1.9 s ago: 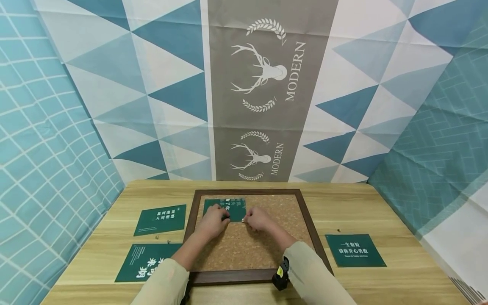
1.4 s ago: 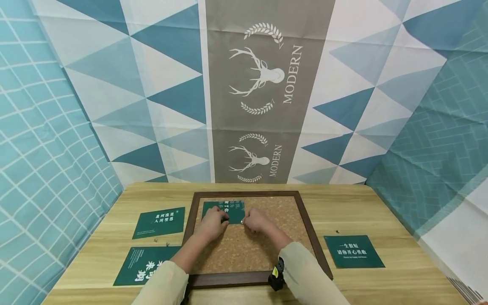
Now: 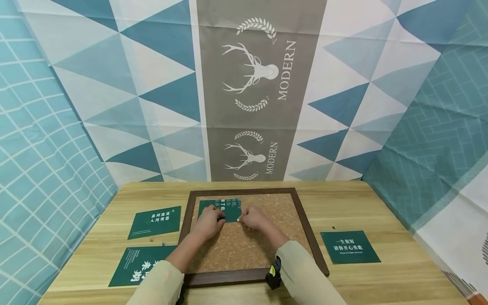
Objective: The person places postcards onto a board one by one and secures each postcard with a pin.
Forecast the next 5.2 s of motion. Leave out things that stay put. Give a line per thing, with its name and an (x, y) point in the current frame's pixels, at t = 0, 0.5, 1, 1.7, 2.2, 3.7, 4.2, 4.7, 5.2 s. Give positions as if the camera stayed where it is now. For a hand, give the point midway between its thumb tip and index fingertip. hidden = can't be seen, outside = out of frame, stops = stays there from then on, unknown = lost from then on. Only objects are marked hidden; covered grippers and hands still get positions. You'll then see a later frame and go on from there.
right hand: (238, 222) (235, 225) (235, 224) (236, 224) (237, 224) (236, 221) (241, 216) (253, 207) (267, 201)

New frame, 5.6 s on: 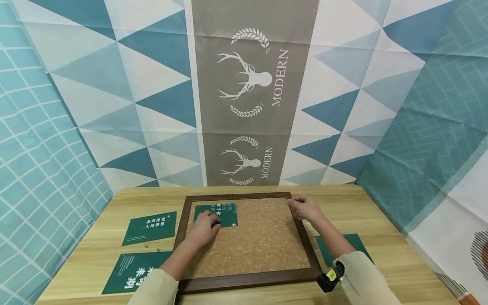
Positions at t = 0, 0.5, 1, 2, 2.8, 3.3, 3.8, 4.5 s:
left hand: (215, 227) (215, 227) (214, 226) (196, 219) (179, 225) stops
right hand: (286, 204) (304, 207) (316, 213) (333, 217) (346, 224) (354, 233) (353, 241) (353, 241)

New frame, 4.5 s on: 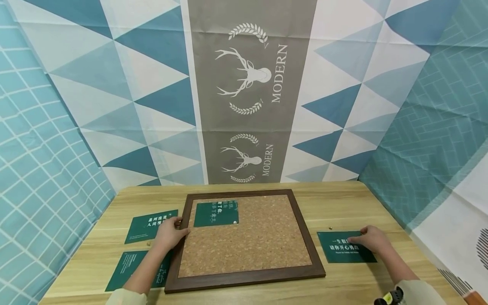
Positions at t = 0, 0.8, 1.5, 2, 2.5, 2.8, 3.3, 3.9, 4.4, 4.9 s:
green postcard with two lines of white text (一生很短 请你开心勇敢): (347, 247) (349, 243) (344, 230) (327, 219) (313, 212) (306, 210) (296, 208) (283, 207) (276, 207) (270, 208)
right hand: (355, 239) (358, 230) (359, 217) (341, 205) (326, 199) (319, 197) (309, 195) (297, 194) (289, 195) (283, 196)

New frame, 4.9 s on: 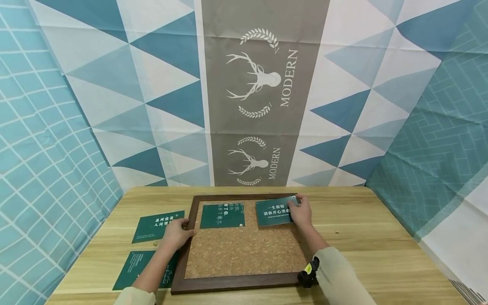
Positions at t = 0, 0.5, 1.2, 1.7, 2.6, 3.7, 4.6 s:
right hand: (290, 200) (286, 200) (284, 204) (283, 207) (283, 210) (312, 212) (338, 227)

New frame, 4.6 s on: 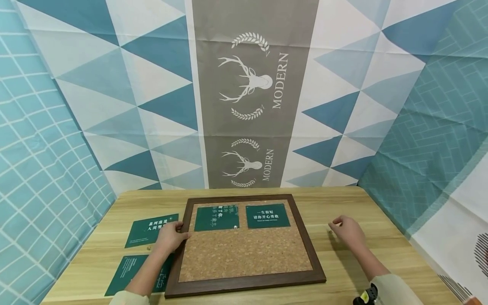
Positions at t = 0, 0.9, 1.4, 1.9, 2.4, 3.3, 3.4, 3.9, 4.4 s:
right hand: (331, 227) (329, 236) (331, 237) (331, 236) (330, 235) (330, 236) (331, 236) (329, 232) (326, 229)

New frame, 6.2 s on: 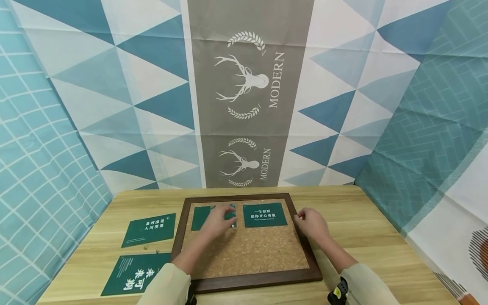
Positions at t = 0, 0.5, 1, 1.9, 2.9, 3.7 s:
small metal pushpin: (297, 216) (291, 216) (289, 216) (286, 217) (284, 220) (282, 222)
left hand: (232, 216) (244, 218) (249, 221) (253, 224) (253, 228) (253, 228)
right hand: (293, 220) (288, 220) (284, 220) (282, 221) (281, 224) (282, 225)

